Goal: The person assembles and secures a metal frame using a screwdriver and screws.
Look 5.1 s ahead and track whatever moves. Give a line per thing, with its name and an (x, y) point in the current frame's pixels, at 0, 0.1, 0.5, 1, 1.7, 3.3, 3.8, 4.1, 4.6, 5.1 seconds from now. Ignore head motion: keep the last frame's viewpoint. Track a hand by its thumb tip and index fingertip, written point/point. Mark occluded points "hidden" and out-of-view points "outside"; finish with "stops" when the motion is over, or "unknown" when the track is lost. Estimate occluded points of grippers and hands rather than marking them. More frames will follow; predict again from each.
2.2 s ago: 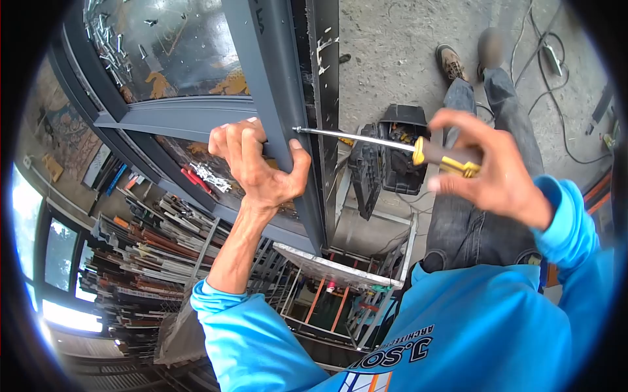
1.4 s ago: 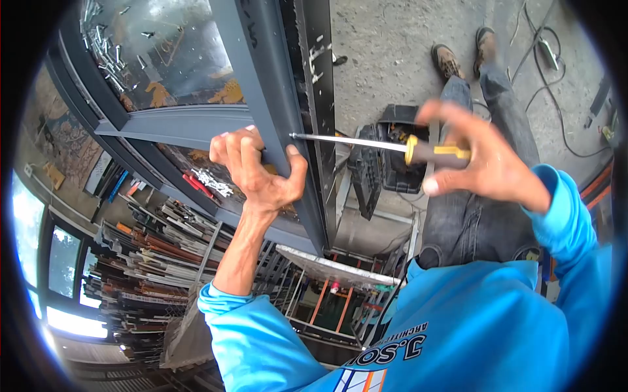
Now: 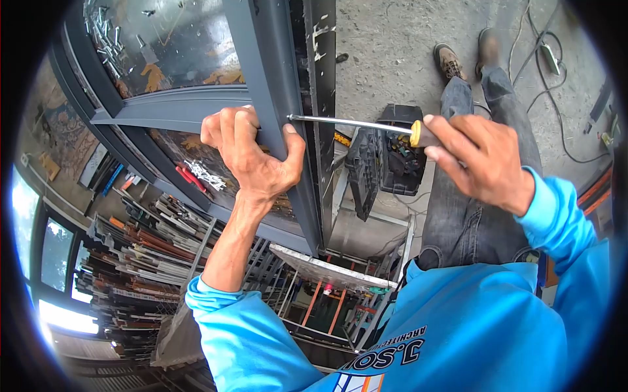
yellow and brown screwdriver: (416, 133) (415, 138) (409, 150) (410, 151) (399, 142) (400, 152) (418, 143) hidden hidden hidden
large dark grey metal window frame: (177, 110) (177, 110) (175, 110) (176, 110) (169, 112) (170, 116) (141, 115) hidden hidden hidden
left hand: (282, 127)/(259, 127) (281, 127)/(260, 133) (280, 130)/(262, 122) (281, 129)/(262, 137) (285, 124)/(262, 108) (282, 136)/(261, 119) (289, 134)/(256, 109) (289, 135)/(247, 119) unknown
right hand: (442, 149)/(433, 134) (425, 123)/(415, 163) (426, 158)/(426, 129) (425, 140)/(415, 160) (443, 159)/(439, 130) (422, 137)/(420, 161) (478, 137)/(443, 171) unknown

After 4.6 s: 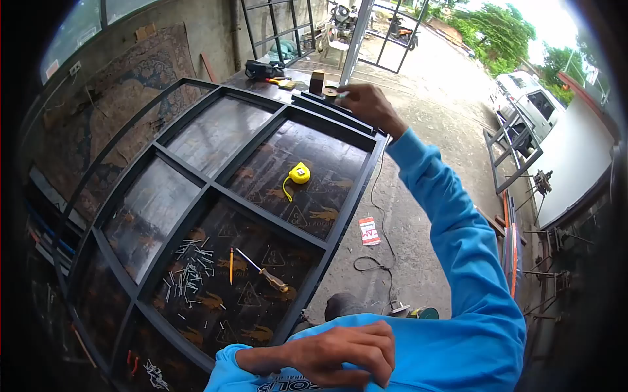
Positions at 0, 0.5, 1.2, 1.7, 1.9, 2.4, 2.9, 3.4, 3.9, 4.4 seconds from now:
large dark grey metal window frame: (186, 218) (186, 218) (186, 218) (163, 263) (164, 262) (152, 260) (158, 257) (153, 249) (167, 241) (200, 263)
left hand: (363, 384)/(382, 372) (270, 174)/(334, 154) (264, 353)/(275, 370) (281, 344)/(291, 358) (282, 342)/(287, 344) (279, 344)/(287, 343) (273, 348)/(281, 352) (280, 353)/(287, 356) (300, 372)/(301, 370) outside
right hand: (338, 102)/(338, 92) outside (164, 145)/(159, 134) (178, 243)/(164, 236) (176, 244)/(167, 243) (155, 238)/(164, 234) (157, 244)/(167, 239) (158, 233)/(160, 234) (165, 230)/(168, 229) (213, 265)/(213, 259)

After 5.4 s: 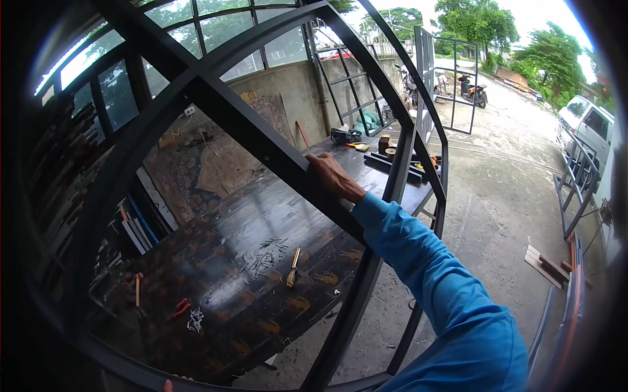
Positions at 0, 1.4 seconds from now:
large dark grey metal window frame: (294, 169) (382, 246)
right hand: (307, 165)/(304, 163) (445, 90)/(375, 92)

